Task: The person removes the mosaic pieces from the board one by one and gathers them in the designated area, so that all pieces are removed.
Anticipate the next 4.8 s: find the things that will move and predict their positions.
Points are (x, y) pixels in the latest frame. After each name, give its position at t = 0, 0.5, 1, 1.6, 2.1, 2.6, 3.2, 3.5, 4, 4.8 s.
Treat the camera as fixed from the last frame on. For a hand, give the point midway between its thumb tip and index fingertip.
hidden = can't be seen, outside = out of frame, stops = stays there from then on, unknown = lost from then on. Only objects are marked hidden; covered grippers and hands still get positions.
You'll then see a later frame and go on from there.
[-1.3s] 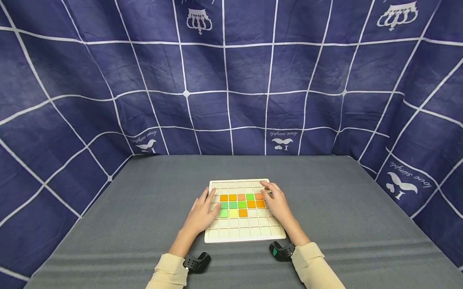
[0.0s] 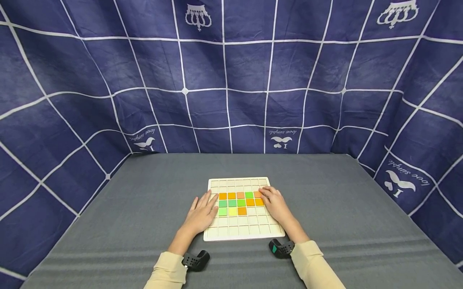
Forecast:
salmon square mosaic tile: (258, 194) (258, 195) (258, 194) (271, 189) (282, 191) stops
right hand: (258, 194) (258, 195) (258, 195) (270, 188) (281, 190) (281, 191) (283, 190) (277, 185) (250, 193) (249, 195)

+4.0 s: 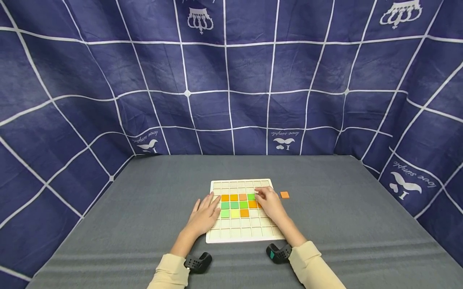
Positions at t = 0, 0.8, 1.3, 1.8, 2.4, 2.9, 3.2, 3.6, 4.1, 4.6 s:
green square mosaic tile: (251, 197) (252, 197) (252, 196) (260, 191) (292, 188) (295, 192) stops
right hand: (253, 194) (251, 197) (252, 197) (259, 190) (293, 186) (296, 191) (296, 192) (296, 191) (293, 185) (263, 187)

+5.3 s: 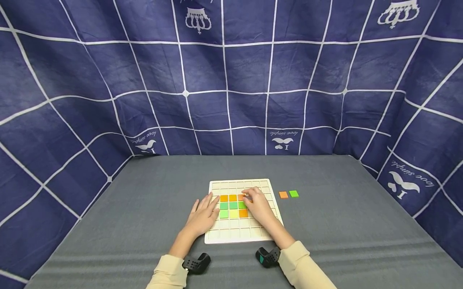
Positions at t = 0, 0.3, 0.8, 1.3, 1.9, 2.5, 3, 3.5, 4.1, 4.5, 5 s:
salmon square mosaic tile: (242, 197) (241, 197) (242, 196) (243, 194) (264, 187) (303, 189) stops
right hand: (239, 197) (239, 197) (239, 197) (241, 195) (264, 185) (304, 186) (308, 190) (307, 190) (307, 190) (309, 187) (292, 187)

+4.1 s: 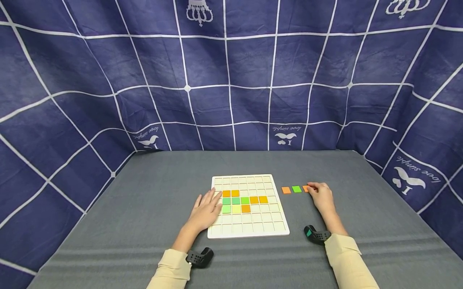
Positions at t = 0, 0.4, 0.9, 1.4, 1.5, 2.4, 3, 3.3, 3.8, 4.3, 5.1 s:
orange square mosaic tile: (235, 193) (235, 193) (235, 193) (235, 193) (235, 193) (235, 193) (235, 192) (236, 193) (245, 191) (275, 186) (316, 187)
right hand: (310, 186) (312, 183) (295, 183) (268, 191) (258, 194) (233, 194) (233, 194) (234, 193) (244, 190) (274, 184) (320, 184)

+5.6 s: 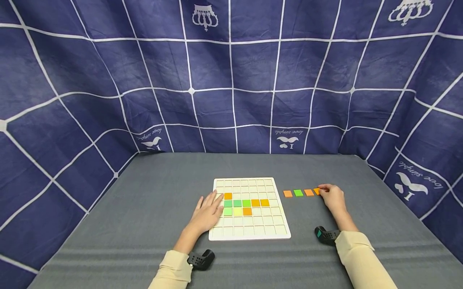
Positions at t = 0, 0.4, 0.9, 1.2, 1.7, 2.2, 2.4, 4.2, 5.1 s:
orange square mosaic tile: (228, 196) (228, 196) (228, 196) (228, 196) (228, 196) (228, 196) (228, 196) (251, 194) (312, 184)
right hand: (321, 190) (322, 191) (322, 189) (311, 185) (265, 188) (232, 194) (228, 194) (249, 192) (314, 181)

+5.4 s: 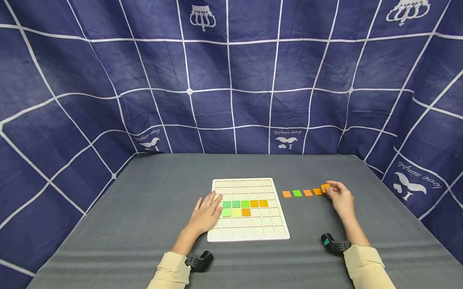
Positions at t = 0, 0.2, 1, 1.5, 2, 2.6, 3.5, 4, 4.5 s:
orange square mosaic tile: (263, 203) (263, 203) (263, 203) (263, 203) (263, 203) (263, 203) (264, 203) (275, 199) (290, 202)
right hand: (327, 186) (331, 189) (330, 190) (333, 190) (307, 183) (265, 197) (262, 204) (272, 199) (288, 201)

